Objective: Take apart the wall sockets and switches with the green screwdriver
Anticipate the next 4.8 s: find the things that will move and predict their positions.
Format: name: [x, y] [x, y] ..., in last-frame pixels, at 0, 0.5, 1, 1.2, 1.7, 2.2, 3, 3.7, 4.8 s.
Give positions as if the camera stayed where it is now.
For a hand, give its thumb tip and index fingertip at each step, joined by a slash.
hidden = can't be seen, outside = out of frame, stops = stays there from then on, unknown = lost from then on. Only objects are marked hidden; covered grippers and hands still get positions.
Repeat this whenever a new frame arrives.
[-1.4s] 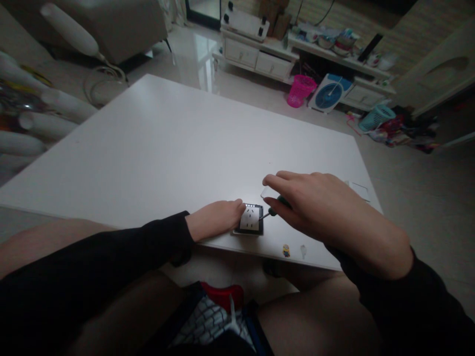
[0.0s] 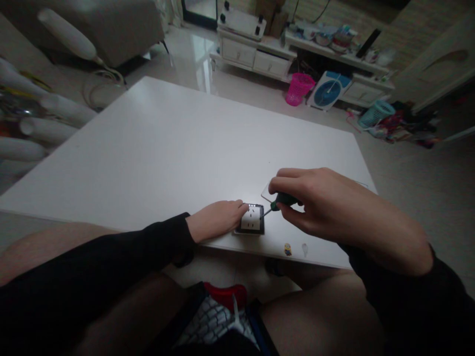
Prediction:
green screwdriver: [283, 201] [331, 191] [328, 199] [327, 200] [321, 202] [322, 202] [321, 203] [323, 199] [275, 221]
grey and white socket module: [252, 219] [251, 220] [250, 220] [248, 221] [243, 214] [243, 212] [243, 215] [246, 204] [241, 214]
white socket back box: [249, 233] [251, 236] [251, 235] [249, 236] [245, 228] [245, 228] [243, 230] [242, 219] [242, 219]
left hand: [240, 217]/[242, 218] [245, 232]/[254, 214] [243, 236]/[251, 210] [240, 238]/[249, 210] [238, 231]/[243, 203] [239, 231]/[247, 201] [238, 231]/[246, 208] [250, 208]/[259, 201] [245, 197]/[255, 215]
right hand: [285, 203]/[279, 206] [323, 195]/[319, 192] [321, 202]/[319, 196] [320, 203]/[319, 198] [315, 205]/[313, 198] [315, 206]/[316, 197] [314, 207]/[317, 196] [322, 201]/[331, 186] [252, 220]/[259, 212]

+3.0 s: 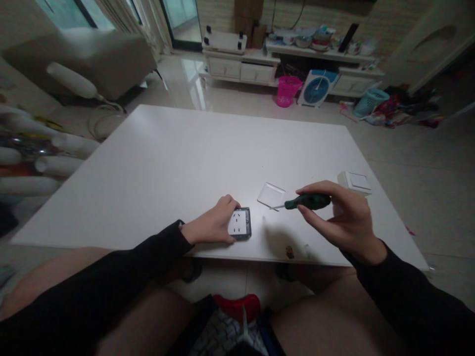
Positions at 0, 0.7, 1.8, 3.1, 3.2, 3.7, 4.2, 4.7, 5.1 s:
green screwdriver: [305, 202] [306, 198] [269, 225] [270, 234] [271, 234] [269, 230] [266, 226] [269, 235] [267, 235]
grey and white socket module: [239, 222] [239, 211] [236, 221] [235, 222] [235, 222] [236, 224] [237, 225] [239, 220] [240, 217]
white socket back box: [240, 237] [234, 226] stops
left hand: [235, 239]/[241, 215] [241, 214]/[252, 206] [238, 204]/[251, 221] [237, 206]/[247, 217] [237, 205]/[247, 217] [238, 208]/[247, 218] [240, 209]/[250, 218] [238, 205]/[250, 214] [237, 211]/[245, 214]
right hand: [300, 207]/[300, 195] [306, 200]/[311, 184] [246, 226]/[253, 217] [248, 222]/[250, 221] [248, 221]/[250, 220] [248, 221]/[251, 221] [249, 224]/[250, 221] [251, 217]/[253, 220] [249, 219]/[251, 222]

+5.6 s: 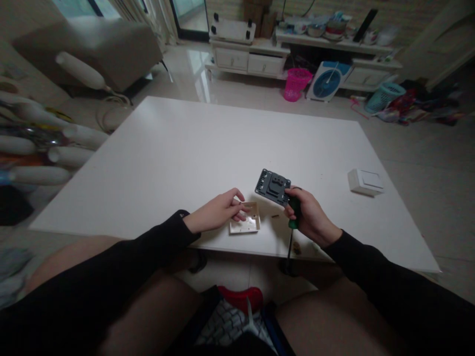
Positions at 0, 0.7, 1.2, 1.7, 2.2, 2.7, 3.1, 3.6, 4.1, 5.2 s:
green screwdriver: [294, 218] [294, 212] [288, 204] [278, 214] [268, 223] [271, 216] [283, 206] [278, 208] [265, 210] [295, 187]
grey and white socket module: [273, 187] [269, 191] [245, 188] [230, 177] [235, 183] [241, 187] [253, 200] [255, 207] [248, 211] [251, 210]
small metal screw: [275, 216] [275, 216] [275, 216] [264, 218] [255, 220] hidden hidden hidden hidden hidden
left hand: [248, 207]/[244, 205] [244, 198]/[246, 198] [240, 183]/[244, 181] [219, 171]/[225, 173] [225, 173]/[234, 176] [233, 181]/[238, 177] [252, 202]/[251, 193] [236, 234]/[243, 205] [237, 236]/[243, 211] [238, 235]/[243, 210]
right hand: [284, 190]/[287, 193] [280, 192]/[286, 195] [274, 214]/[270, 211] [278, 216]/[276, 217] [265, 226]/[260, 225] [257, 217]/[259, 215] [263, 203]/[265, 205] [265, 207]/[264, 209] [256, 211]/[254, 212] [291, 191]/[291, 192]

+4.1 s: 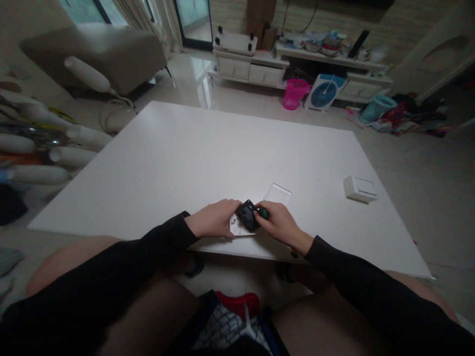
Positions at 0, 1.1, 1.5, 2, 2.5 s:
green screwdriver: [264, 214] [293, 193] [299, 185] [290, 222] [271, 232]
white socket cover frame: [278, 195] [275, 198] [275, 193] [255, 210] [247, 214]
left hand: [237, 239]/[243, 214] [238, 238]/[243, 213] [241, 238]/[243, 213] [242, 234]/[243, 208] [235, 207]/[234, 211]
right hand: [256, 214]/[254, 215] [289, 196]/[290, 197] [293, 188]/[292, 189] [279, 214]/[276, 217] [265, 225]/[263, 230]

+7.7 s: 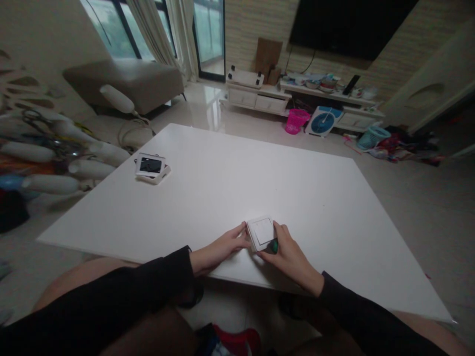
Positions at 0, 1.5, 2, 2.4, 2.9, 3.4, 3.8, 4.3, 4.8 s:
green screwdriver: [273, 246] [274, 249] [284, 243] [296, 237] [301, 258] [290, 261] [304, 237] [343, 216] [338, 210]
white switch cover frame: [263, 232] [255, 236] [258, 224] [233, 192] [232, 202] stops
left hand: [254, 247]/[256, 221] [243, 253]/[254, 225] [250, 243]/[248, 232] [226, 188]/[228, 199] [232, 197]/[228, 198] [230, 205]/[226, 201] [238, 209]/[235, 201] [261, 253]/[265, 231] [265, 247]/[266, 228]
right hand: [261, 251]/[266, 224] [266, 254]/[265, 235] [271, 242]/[270, 220] [284, 233]/[283, 212] [285, 256]/[272, 233] [284, 261]/[276, 259] [296, 239]/[287, 222] [334, 220]/[346, 201] [328, 211]/[339, 197]

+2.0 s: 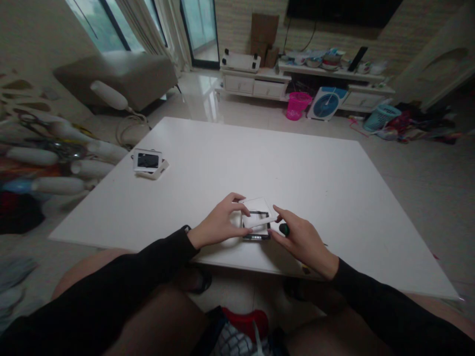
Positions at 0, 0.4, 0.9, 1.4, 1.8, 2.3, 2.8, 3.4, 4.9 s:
green screwdriver: [285, 229] [297, 223] [301, 243] [292, 247] [305, 223] [345, 199] [339, 192] [319, 198] [308, 218]
white switch cover frame: [258, 213] [231, 182] [232, 192] stops
left hand: [250, 231]/[248, 221] [224, 178]/[226, 190] [231, 188]/[228, 189] [230, 196]/[226, 191] [237, 199]/[234, 191] [263, 240]/[266, 219] [266, 234]/[267, 216] [261, 243]/[265, 216] [260, 243]/[263, 221]
right hand: [272, 230]/[270, 208] [284, 220]/[283, 200] [285, 242]/[271, 221] [285, 247]/[277, 246] [296, 225]/[287, 208] [335, 204]/[348, 183] [329, 195]/[340, 179] [312, 199]/[327, 189] [292, 224]/[310, 212]

